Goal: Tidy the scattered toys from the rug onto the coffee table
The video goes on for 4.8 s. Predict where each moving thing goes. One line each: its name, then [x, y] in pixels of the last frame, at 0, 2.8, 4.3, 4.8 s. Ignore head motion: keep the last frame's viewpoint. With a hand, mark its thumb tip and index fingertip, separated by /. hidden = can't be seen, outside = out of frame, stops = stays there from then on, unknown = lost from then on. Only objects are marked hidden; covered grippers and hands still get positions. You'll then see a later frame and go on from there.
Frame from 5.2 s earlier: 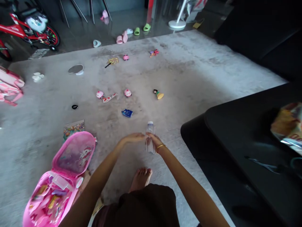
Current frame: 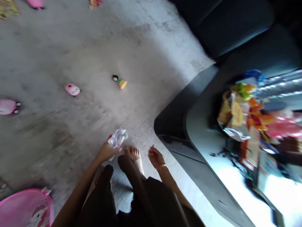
clear plastic water bottle: [118, 138] [84, 137] stops
round pink toy car: [8, 107] [8, 107] hidden [114, 177]
round pink toy car: [72, 90] [77, 90] hidden [137, 167]
black hair tie: outside outside [37, 124] [40, 110]
left hand: [120, 147]/[117, 137] [21, 104]/[24, 109] [34, 126]/[32, 120] [41, 115]/[35, 111]

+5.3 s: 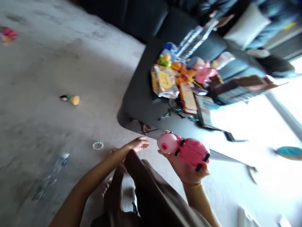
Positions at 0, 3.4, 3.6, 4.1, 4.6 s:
white divided tray: hidden [176, 183] outside outside outside
left hand: [150, 138]/[148, 136] [136, 205]/[137, 192] outside outside outside
right hand: [205, 160]/[179, 138] [184, 204]/[181, 201] outside outside outside

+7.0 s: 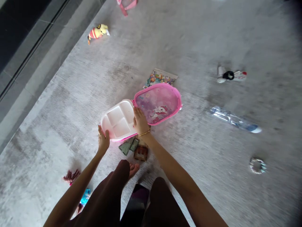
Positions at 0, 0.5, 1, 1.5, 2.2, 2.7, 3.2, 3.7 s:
white divided tray: [119, 121] [119, 121] [119, 121] [125, 119] [128, 118] [128, 114] hidden hidden
pink unicorn case: [141, 112] [141, 112] [141, 112] [141, 112] [141, 112] [147, 101] [123, 116] [121, 106]
left hand: [108, 130]/[100, 125] [107, 130]/[100, 124] [107, 130]/[100, 124] [123, 127]/[121, 116] [129, 131]/[122, 116] [117, 115]/[111, 104] [73, 120]/[81, 117] [105, 116]/[98, 113]
right hand: [135, 118]/[132, 107] [135, 118]/[132, 108] [135, 117]/[132, 107] [138, 114]/[136, 106] [161, 117]/[163, 116] [159, 114]/[171, 102] [137, 136]/[129, 127] [138, 132]/[139, 125]

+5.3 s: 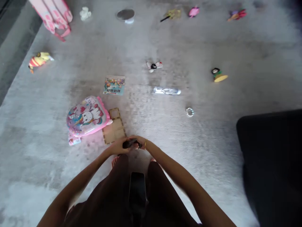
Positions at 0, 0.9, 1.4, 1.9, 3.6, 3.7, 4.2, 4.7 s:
green triangular magnetic tiles: [128, 144] [98, 116] [99, 116] hidden hidden hidden hidden hidden
brown square picture tile: [132, 144] [98, 118] [100, 118] hidden hidden hidden hidden hidden
large tan magnetic tile: [114, 131] [114, 131] [114, 131] [127, 137] hidden hidden hidden hidden
small tan magnetic tile: [114, 113] [121, 111] [124, 110] [132, 130] hidden hidden hidden hidden
left hand: [130, 149]/[132, 143] [101, 117]/[101, 117] [104, 117]/[105, 120] unknown

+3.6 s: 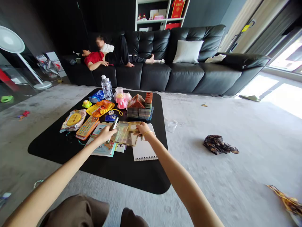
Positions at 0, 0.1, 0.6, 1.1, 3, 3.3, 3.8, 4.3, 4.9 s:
green triangular magnetic tiles: [115, 124] [122, 124] [132, 130] [131, 131] [129, 125] [130, 123] [166, 117] [159, 107] [152, 113]
large tan magnetic tile: [127, 134] [136, 135] [144, 140] [144, 141] stops
small tan magnetic tile: [134, 127] [142, 127] [149, 133] [146, 132] stops
left hand: [116, 130]/[115, 132] [125, 129]/[123, 132] [135, 132]/[132, 128] [135, 133]/[131, 131] [131, 121]/[132, 124] [131, 122]/[132, 121] [142, 133]/[142, 129] [140, 138]/[138, 130] [141, 137]/[139, 129]
right hand: [137, 126]/[136, 124] [145, 127]/[143, 126] [149, 134]/[153, 127] [146, 140]/[151, 132] unknown

